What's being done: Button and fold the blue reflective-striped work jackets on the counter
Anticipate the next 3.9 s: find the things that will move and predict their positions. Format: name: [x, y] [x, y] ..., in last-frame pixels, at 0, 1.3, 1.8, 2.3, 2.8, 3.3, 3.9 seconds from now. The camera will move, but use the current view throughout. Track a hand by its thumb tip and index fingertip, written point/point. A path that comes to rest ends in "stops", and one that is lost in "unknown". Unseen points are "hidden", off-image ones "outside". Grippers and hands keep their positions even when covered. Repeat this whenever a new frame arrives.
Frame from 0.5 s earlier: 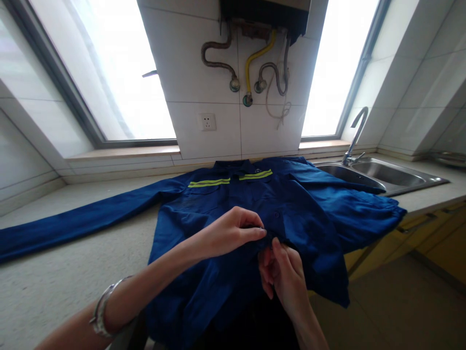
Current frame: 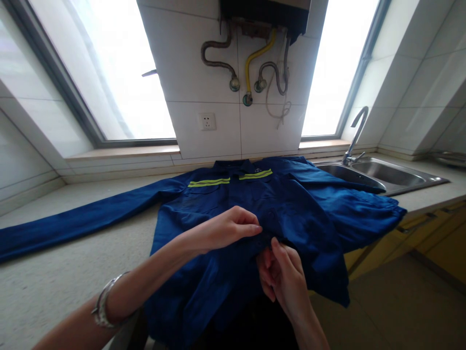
left hand: [267, 230]/[251, 241] [268, 235]/[260, 243] [264, 235]/[257, 246] [265, 237]/[257, 245] [268, 235]/[264, 244] [272, 251]/[270, 242] [272, 238]/[268, 242]

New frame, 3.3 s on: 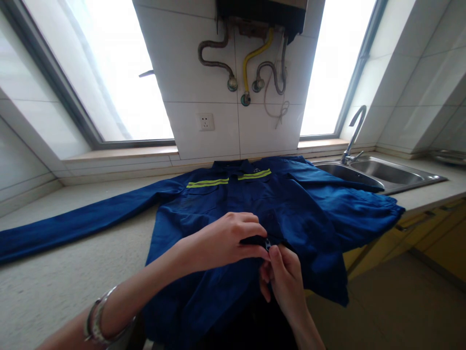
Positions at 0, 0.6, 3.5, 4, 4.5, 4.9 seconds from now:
blue work jacket with reflective stripes: [236, 243] [236, 243] [244, 232] stops
left hand: [269, 252]/[268, 243] [269, 239]/[266, 243] [233, 186]/[232, 188] stops

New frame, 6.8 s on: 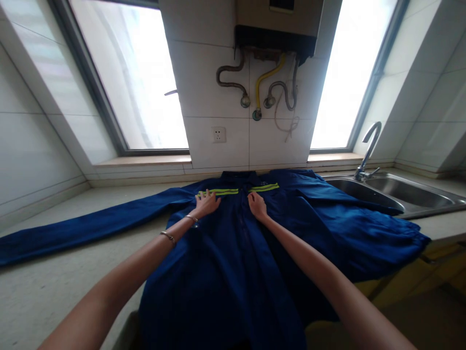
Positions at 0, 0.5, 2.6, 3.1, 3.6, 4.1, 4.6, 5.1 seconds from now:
blue work jacket with reflective stripes: [246, 247] [245, 246] [245, 260] [243, 249] [242, 244] stops
right hand: [249, 196]/[248, 198] [251, 199]/[251, 196] [357, 325]/[344, 321] [286, 240]/[282, 245] [247, 185]/[250, 188] [247, 189]/[250, 190] [249, 184]/[249, 184] [245, 184]/[245, 182]

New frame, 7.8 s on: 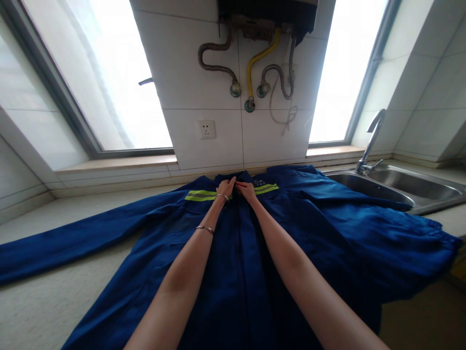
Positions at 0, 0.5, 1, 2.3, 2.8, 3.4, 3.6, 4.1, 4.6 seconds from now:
blue work jacket with reflective stripes: [240, 253] [240, 254] [240, 255] [241, 267] [245, 281] [246, 302] [246, 306] [243, 308] [243, 322]
left hand: [233, 180]/[233, 187] [230, 184]/[231, 190] [229, 185]/[230, 188] [219, 196]/[221, 198] [271, 240]/[269, 238] outside outside outside unknown
right hand: [236, 186]/[235, 183] [236, 189]/[232, 185] [237, 189]/[234, 185] outside outside outside outside outside unknown

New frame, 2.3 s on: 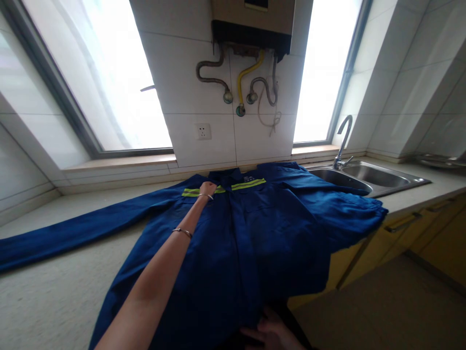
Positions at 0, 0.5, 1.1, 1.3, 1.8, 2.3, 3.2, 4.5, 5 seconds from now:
left hand: [216, 187]/[217, 189] [254, 210]/[253, 210] [262, 315]/[266, 280] [240, 306]/[267, 285] [250, 277]/[266, 268] [256, 285]/[261, 277] [253, 286]/[256, 294] [224, 316]/[237, 298] unknown
right hand: [262, 332]/[254, 310] [284, 337]/[276, 311] [289, 264]/[275, 263] [289, 267]/[256, 293] [285, 311]/[286, 287] [279, 289]/[267, 268] [272, 297]/[262, 302] [318, 309]/[300, 278] [327, 281]/[325, 267]

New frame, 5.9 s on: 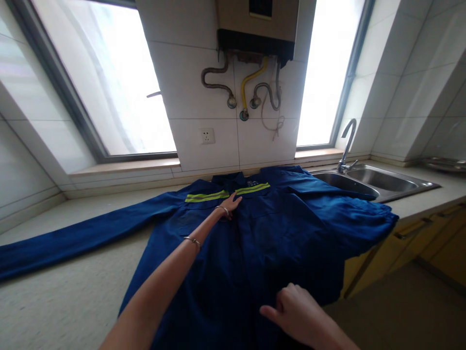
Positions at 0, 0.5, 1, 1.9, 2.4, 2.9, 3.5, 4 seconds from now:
left hand: [243, 197]/[236, 195] [232, 198]/[231, 200] [227, 202]/[231, 196] unknown

